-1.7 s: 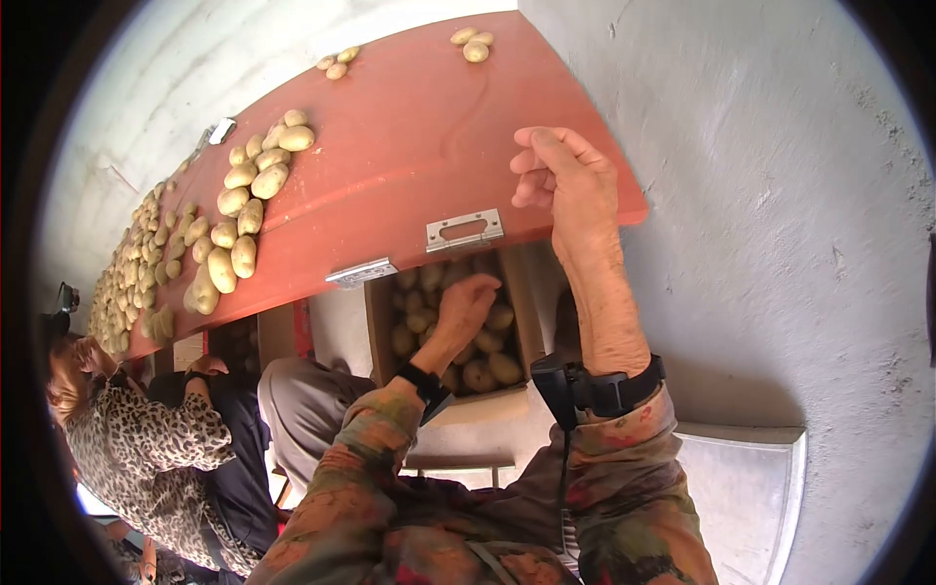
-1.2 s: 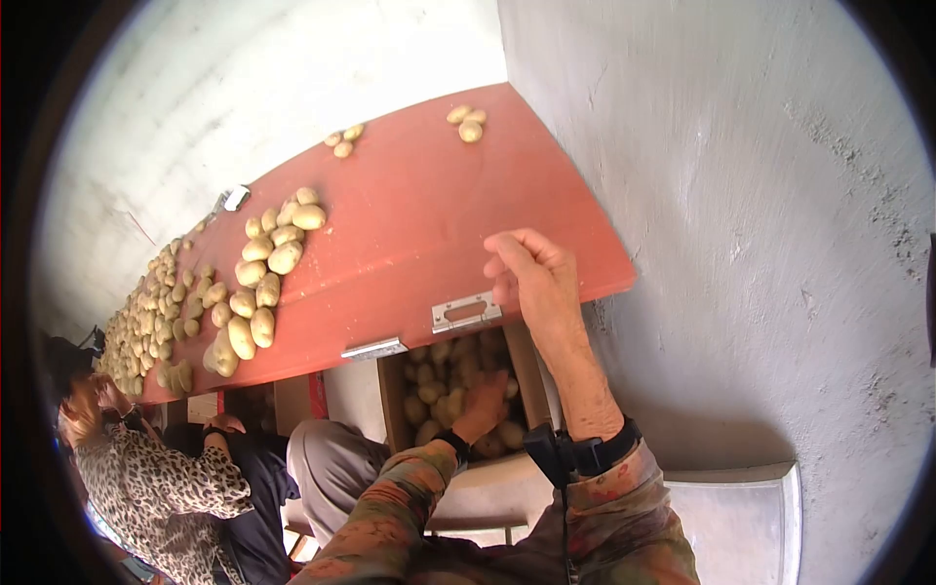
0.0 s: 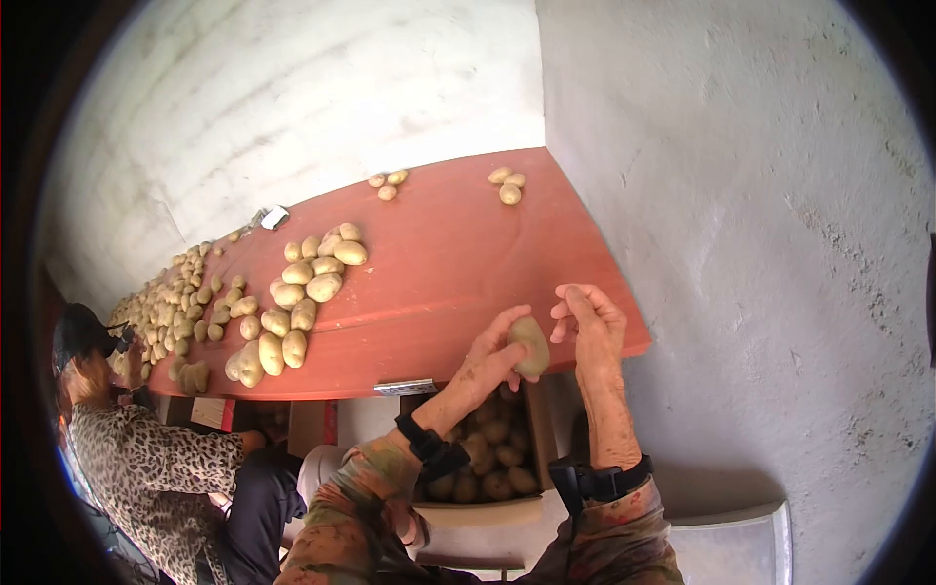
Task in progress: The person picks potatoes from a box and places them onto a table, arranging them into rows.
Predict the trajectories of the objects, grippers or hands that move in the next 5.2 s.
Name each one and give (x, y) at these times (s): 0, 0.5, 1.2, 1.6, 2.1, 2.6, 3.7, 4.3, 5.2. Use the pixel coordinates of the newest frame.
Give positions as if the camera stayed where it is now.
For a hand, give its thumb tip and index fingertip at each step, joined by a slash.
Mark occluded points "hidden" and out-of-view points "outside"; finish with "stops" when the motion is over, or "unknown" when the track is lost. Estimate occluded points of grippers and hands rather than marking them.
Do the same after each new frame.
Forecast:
greenish oval potato: (529, 348) (500, 278) stops
speckled yellow potato: hidden hidden hidden hidden hidden hidden (503, 383) (480, 281) (470, 285)
left hand: (529, 348)/(529, 311) (509, 287)/(488, 256) (493, 270)/(492, 257) (491, 283)/(486, 258) (507, 312)/(509, 293) (498, 461)/(493, 430) (516, 411)/(501, 356) (487, 300)/(473, 271) (530, 444)/(533, 413)
right hand: (574, 290)/(558, 292) (577, 293)/(564, 297) (553, 298)/(546, 305) (530, 298)/(526, 303) (534, 297)/(527, 306) (544, 311)/(541, 315) (563, 328)/(565, 332) (565, 345)/(568, 352) (570, 349)/(574, 347)

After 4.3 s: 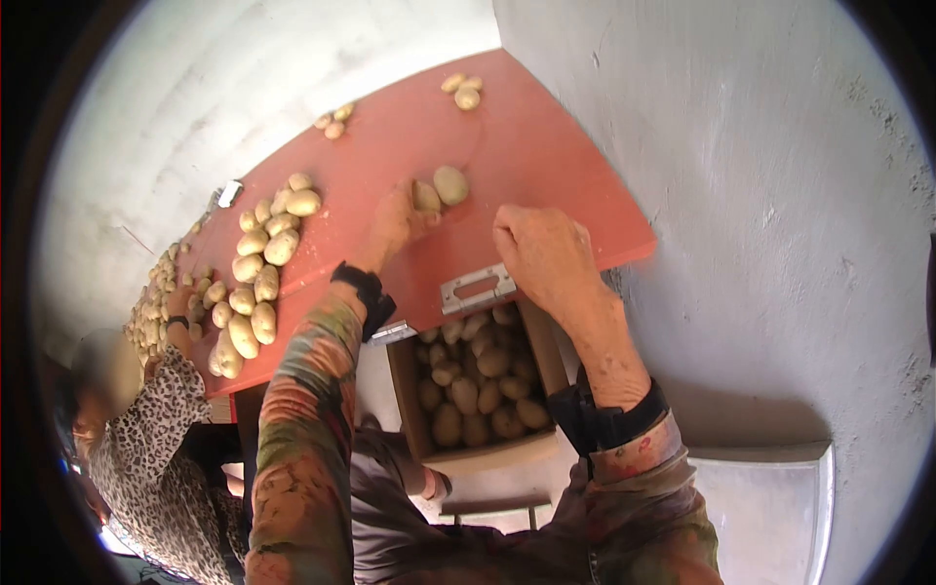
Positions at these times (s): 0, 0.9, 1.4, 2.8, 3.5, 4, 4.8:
oval yellow potato: (532, 414) (532, 414) hidden (482, 332) (374, 219) (391, 210) (391, 210)
left hand: (436, 215)/(416, 189) (499, 363)/(498, 326) (528, 424)/(541, 408) (484, 351)/(478, 341) (378, 211)/(375, 214) (390, 229)/(391, 222) (445, 314)/(457, 310)
right hand: (508, 229)/(514, 238) (517, 234)/(524, 234) (507, 238)/(508, 237) (480, 269)/(492, 267) (470, 264)/(481, 259) (482, 288)/(493, 281) (471, 266)/(482, 262)

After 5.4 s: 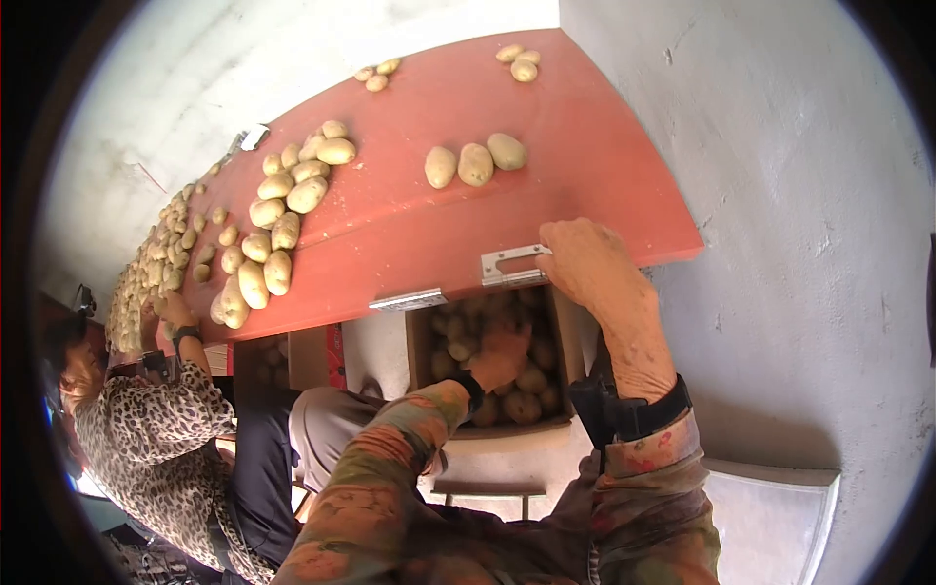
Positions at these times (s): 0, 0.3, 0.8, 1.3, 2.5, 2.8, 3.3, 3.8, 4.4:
plump yellow potato: hidden hidden (537, 363) (442, 219) (427, 185) (425, 179) (412, 176) stops
left hand: (522, 360)/(527, 332) (517, 349)/(521, 328) (541, 376)/(544, 342) (440, 212)/(442, 198) (434, 205)/(412, 175) (434, 191)/(403, 165) (543, 322)/(556, 316) (543, 401)/(552, 381) (535, 394)/(547, 375)
right hand: (550, 253)/(561, 252) (547, 255)/(559, 252) (554, 260)/(563, 255) (559, 252)/(570, 244) (607, 307)/(608, 306) (604, 291)/(612, 285) (575, 261)/(582, 256) (584, 269)/(591, 262) (545, 253)/(556, 250)

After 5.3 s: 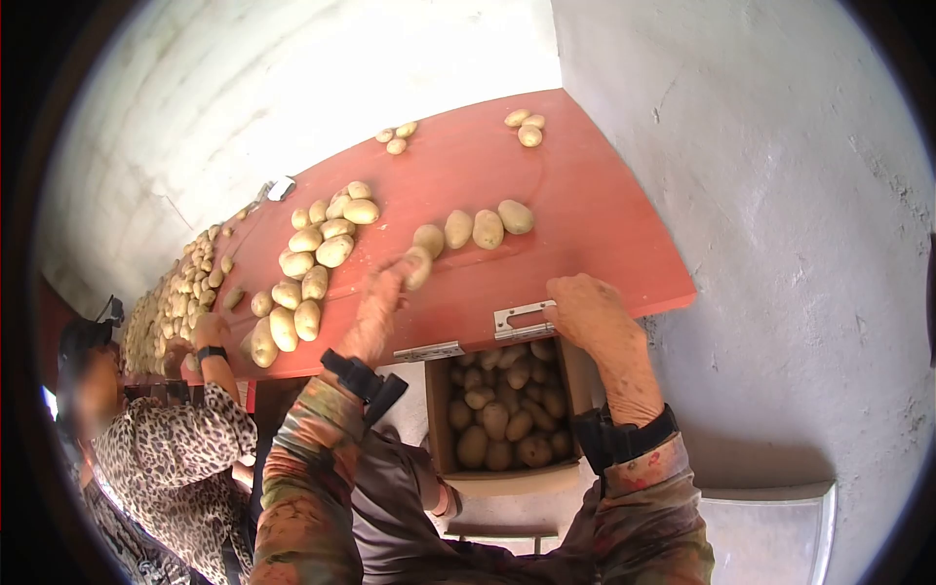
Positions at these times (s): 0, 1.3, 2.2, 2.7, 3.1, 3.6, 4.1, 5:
pale oblong potato: hidden hidden hidden hidden hidden hidden (531, 431) (390, 286)
left hand: (415, 260)/(413, 261) (434, 260)/(418, 267) (542, 428)/(544, 410) (543, 435)/(548, 426) (529, 432)/(534, 421) (531, 428)/(536, 423) (539, 441)/(548, 421) (392, 270)/(396, 268)
right hand: (556, 306)/(565, 303) (572, 318)/(576, 316) (575, 326)/(579, 319) (581, 321)/(583, 317) (568, 318)/(573, 314) (555, 315)/(563, 310) (547, 312)/(554, 308) (547, 313)/(553, 311)

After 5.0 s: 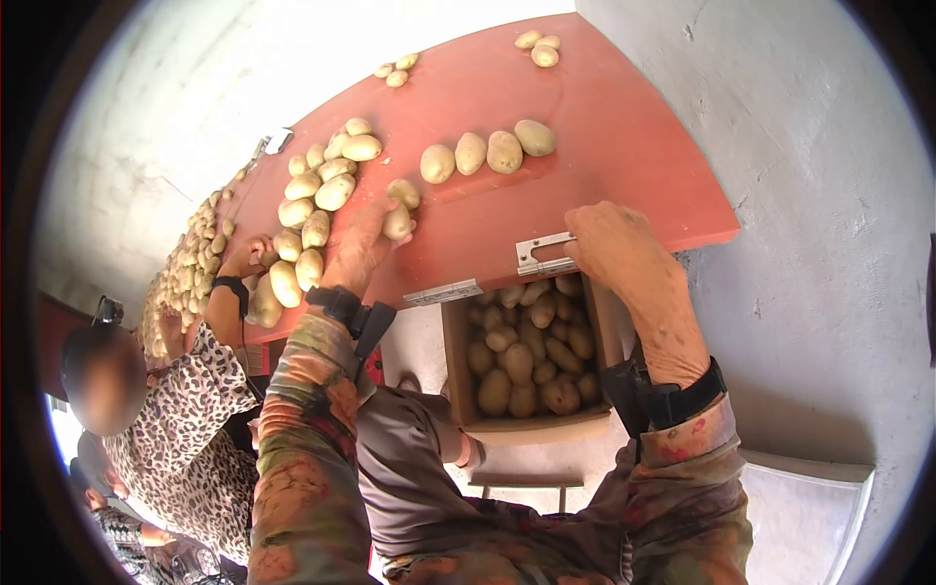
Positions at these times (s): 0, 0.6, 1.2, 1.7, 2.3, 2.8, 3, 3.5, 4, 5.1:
small pale potato: (404, 193) (400, 172) (393, 174) (404, 165) stops
pale oblong potato: (395, 219) (387, 198) (379, 199) (382, 193) (378, 186) stops
left hand: (396, 202)/(402, 200) (386, 188)/(378, 172) (382, 194)/(382, 171) (385, 188)/(392, 167) (384, 182)/(388, 158) (399, 179)/(391, 167) (392, 181)/(370, 153) (425, 176)/(410, 143) (413, 185)/(420, 172) (391, 200)/(406, 191)
right hand: (583, 238)/(588, 237) (569, 233)/(576, 227) (572, 227)/(574, 225) (572, 232)/(577, 228) (576, 234)/(577, 232) (566, 240)/(570, 229) (567, 244)/(573, 231) (542, 227)/(544, 215) (484, 264)/(487, 257) (574, 360)/(578, 351)

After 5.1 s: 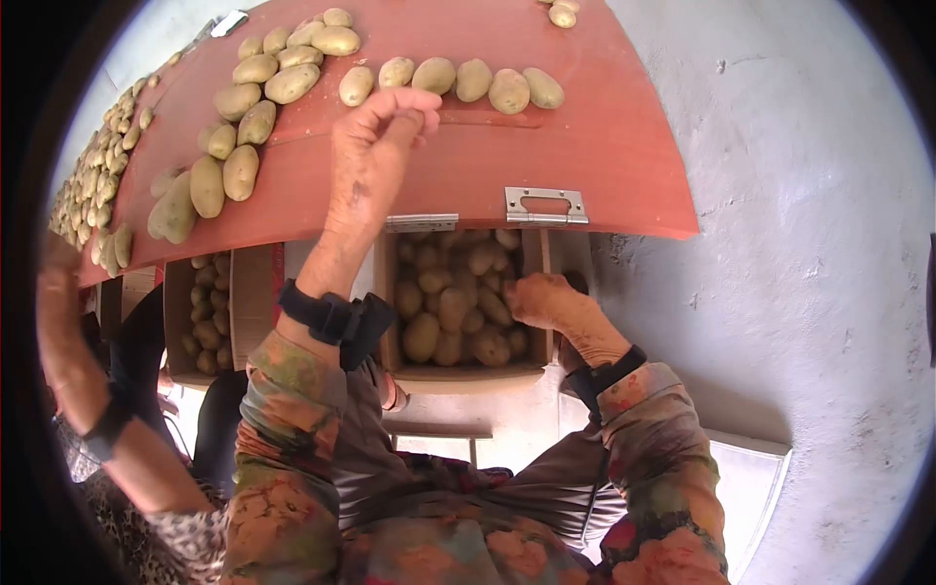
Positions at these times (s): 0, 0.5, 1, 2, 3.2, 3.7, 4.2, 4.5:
large tan potato: hidden hidden hidden (573, 161) (585, 127) (613, 139) (608, 87) (586, 83)
left hand: (419, 111)/(442, 106) (347, 59)/(367, 47) (364, 70)/(384, 59) (632, 371)/(652, 343) (636, 348)/(637, 330) (628, 336)/(630, 313) (605, 299)/(614, 270) (596, 292)/(607, 275)
right hand: (522, 311)/(523, 303) (483, 348)/(486, 344) (484, 362)/(488, 352) (598, 161)/(570, 145) (583, 121)/(590, 117) (617, 125)/(626, 132) (603, 78)/(626, 76) (579, 83)/(605, 73)

